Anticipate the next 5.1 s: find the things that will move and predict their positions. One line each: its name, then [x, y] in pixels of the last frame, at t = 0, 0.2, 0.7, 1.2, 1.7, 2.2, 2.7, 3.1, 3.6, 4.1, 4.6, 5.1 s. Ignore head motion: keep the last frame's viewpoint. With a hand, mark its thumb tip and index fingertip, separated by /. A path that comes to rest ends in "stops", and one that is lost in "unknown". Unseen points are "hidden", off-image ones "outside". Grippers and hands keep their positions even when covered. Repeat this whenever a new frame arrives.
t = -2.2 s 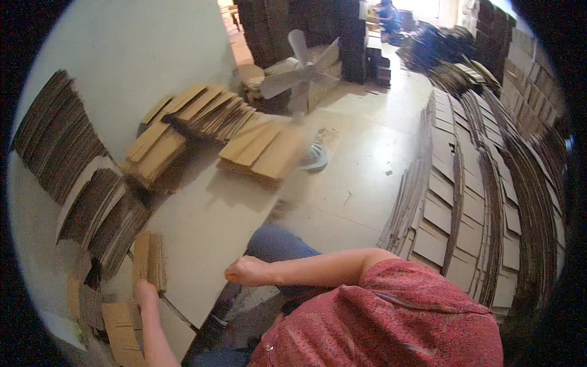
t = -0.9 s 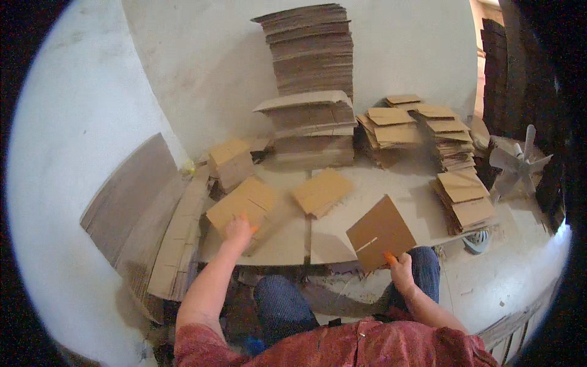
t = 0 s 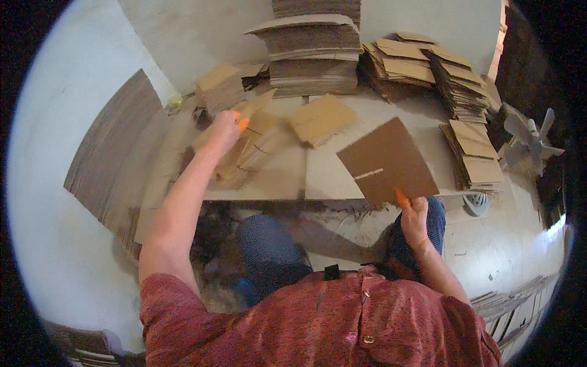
single-slot cardboard sheet: [388, 165] [408, 125] [407, 129] [397, 133] [388, 134] [397, 141] [408, 127] stops
double-slot cardboard sheet: [240, 117] [305, 150] [356, 186] [360, 177] [355, 167] [374, 152] [385, 141] [385, 141] [385, 141] [385, 141] [378, 148] [372, 156]
single-slot cardboard sheet: [321, 118] [321, 118] [321, 118] [321, 118] [321, 118] [321, 118] [325, 114] [322, 105] [317, 83] [313, 85] [437, 85] [404, 129]
left hand: [249, 123]/[242, 126] [321, 141]/[317, 139] [368, 163]/[368, 160] [370, 161]/[370, 156] [363, 152]/[363, 151] [340, 135]/[339, 140] [310, 140]/[305, 136] [301, 125]/[299, 126] [291, 102]/[287, 98] [283, 106]/[281, 98] [364, 155]/[363, 146] [365, 156]/[364, 149]
right hand: [400, 192]/[397, 186] [410, 170]/[408, 161] [411, 166]/[411, 162] [406, 162]/[412, 174] [398, 161]/[406, 172] [405, 167]/[409, 173] [426, 143]/[432, 134] [419, 133]/[417, 123] [397, 120]/[388, 118] [365, 108]/[355, 115] [447, 114]/[444, 104] [411, 155]/[410, 155]

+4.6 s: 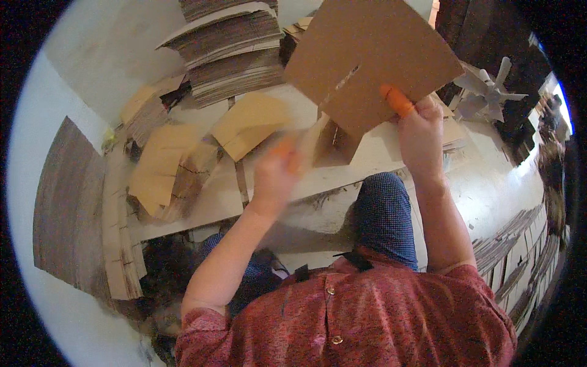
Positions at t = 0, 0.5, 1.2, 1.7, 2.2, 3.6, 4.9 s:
single-slot cardboard sheet: [341, 145] [341, 145] [341, 145] [347, 121] [438, 63] [422, 103] [422, 103]
double-slot cardboard sheet: [314, 142] [309, 154] [324, 134] [348, 136] [442, 74] [433, 122] [433, 122]
single-slot cardboard sheet: [371, 60] [340, 115] [334, 144] [352, 151] [447, 85] [442, 133] [442, 133]
single-slot cardboard sheet: [249, 124] [249, 124] [249, 124] [249, 124] [249, 124] [321, 137] [334, 127]
double-slot cardboard sheet: [160, 168] [160, 168] [160, 168] [160, 168] [160, 168] [158, 162] [299, 181]
left hand: [299, 155]/[296, 145] [300, 157]/[297, 150] [275, 135]/[286, 127] [357, 163]/[347, 135] [279, 166]/[268, 144] [181, 162]/[175, 165] [293, 169]/[288, 168]
right hand: [389, 92]/[383, 81] [353, 141]/[353, 142] [387, 121]/[397, 103] [359, 139]/[366, 115] [448, 102]/[445, 71] [336, 163]/[334, 152] [358, 153]/[358, 148]

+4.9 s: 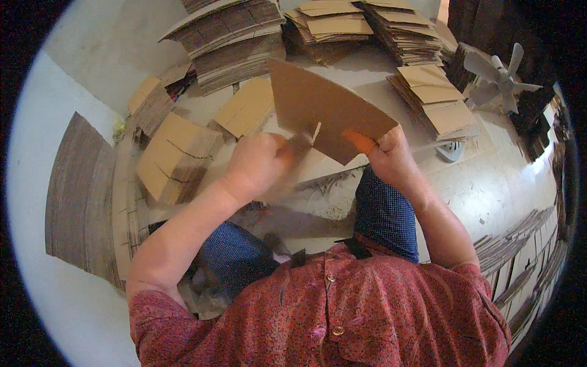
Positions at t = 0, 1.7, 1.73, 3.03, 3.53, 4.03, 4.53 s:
single-slot cardboard sheet: [328, 110] [351, 127] [351, 127] [357, 103] [363, 114] [412, 37] [419, 80]
double-slot cardboard sheet: [289, 165] [328, 141] [328, 141] [317, 141] [331, 130] [421, 61] [433, 96]
single-slot cardboard sheet: [246, 107] [367, 51] [374, 52] [326, 123] [332, 141] [432, 87] [454, 113]
left hand: [284, 153]/[281, 152] [319, 123]/[306, 98] [321, 129]/[309, 105] [302, 153]/[301, 144] [290, 129]/[301, 115] [328, 162]/[317, 132] [255, 134]/[245, 128]
right hand: [352, 137]/[353, 132] [384, 72]/[376, 59] [394, 71]/[385, 59] [344, 140]/[353, 145] [386, 106]/[394, 92] [434, 105]/[434, 83] [410, 111]/[420, 96]

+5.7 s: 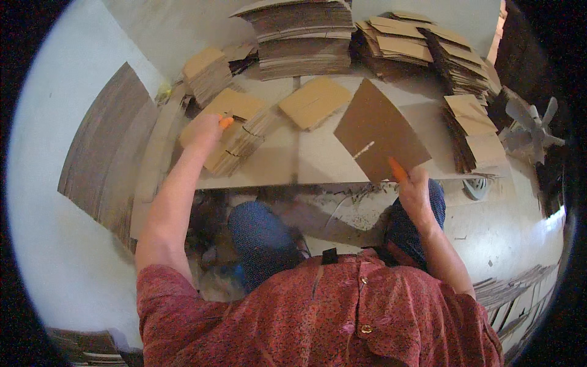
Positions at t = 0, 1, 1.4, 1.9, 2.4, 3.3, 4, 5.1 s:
single-slot cardboard sheet: [380, 133] [383, 123] [392, 128] [396, 121] [396, 115] [396, 115] hidden [443, 69]
double-slot cardboard sheet: [220, 116] [343, 164] [366, 152] [384, 137] [386, 130] [371, 143] [365, 146] [443, 95]
single-slot cardboard sheet: [315, 102] [315, 102] [315, 102] [317, 97] [303, 87] [434, 84] [398, 114] [444, 124]
left hand: [228, 120]/[219, 127] [361, 138]/[354, 142] [349, 111]/[344, 119] [309, 122]/[303, 118] [288, 101]/[285, 96] [358, 154]/[358, 148] [356, 156]/[358, 151] [399, 183]/[396, 149]
right hand: [393, 165]/[392, 161] [400, 154]/[401, 159] [404, 151]/[408, 159] [407, 142]/[411, 146] [435, 114]/[434, 100] [455, 119]/[455, 108] [410, 140]/[411, 141] [454, 141]/[457, 124]

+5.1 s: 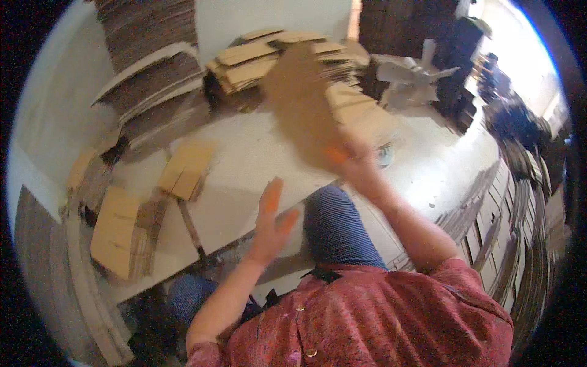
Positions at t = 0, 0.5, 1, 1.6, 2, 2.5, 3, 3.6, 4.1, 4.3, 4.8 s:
single-slot cardboard sheet: [295, 81] [332, 103] [339, 102] stops
double-slot cardboard sheet: [305, 106] [348, 114] [357, 116] stops
single-slot cardboard sheet: [315, 135] [368, 126] [372, 127] stops
single-slot cardboard sheet: [187, 168] [185, 166] [183, 157] [287, 188] [295, 194] [291, 191] [262, 166] [263, 187] [261, 162] [261, 160] [265, 200]
double-slot cardboard sheet: [116, 229] [116, 229] [116, 229] [112, 225] [116, 216] [119, 218] [208, 232] [242, 209] [253, 184] [259, 179] [248, 211]
left hand: [296, 211]/[278, 181] [198, 192]/[181, 181] [185, 188]/[181, 183] [131, 238]/[116, 226] [130, 232]/[121, 226] [113, 227]/[112, 228] [207, 201]/[203, 212] [228, 181]/[226, 192] [199, 190]/[193, 187] [197, 187]/[194, 186] [169, 180]/[167, 181]
right hand: [331, 148]/[328, 129] [340, 138]/[341, 125] [282, 169]/[285, 157] [293, 203]/[291, 205] [292, 213]/[289, 206] [298, 212]/[297, 205] [299, 182]/[292, 176] [276, 196]/[291, 196] [279, 166]/[282, 163] [286, 158]/[290, 152] [298, 138]/[293, 124]

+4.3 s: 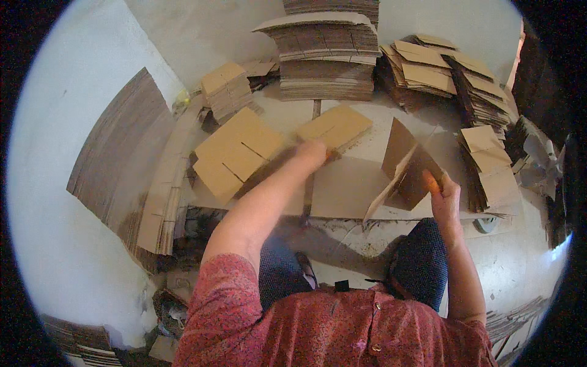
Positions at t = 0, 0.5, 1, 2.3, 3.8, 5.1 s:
single-slot cardboard sheet: [410, 165] [414, 207] [414, 207] [414, 207] [491, 107] [493, 151]
double-slot cardboard sheet: [393, 179] [378, 204] [378, 204] [378, 204] [493, 133] [499, 171]
single-slot cardboard sheet: [334, 128] [324, 121] [424, 120] [437, 143] [491, 160] [504, 187]
single-slot cardboard sheet: hidden [350, 147] [350, 147] [350, 147] [350, 147] [374, 187]
left hand: [325, 153]/[322, 150] [305, 133]/[302, 134] [369, 183]/[362, 152] [344, 192]/[333, 171] [356, 203]/[342, 171] [336, 209]/[334, 209]
right hand: [425, 174]/[430, 170] [452, 166]/[454, 150] [443, 147]/[434, 141] [463, 162]/[460, 145] [488, 173]/[492, 151] [399, 199]/[391, 194]

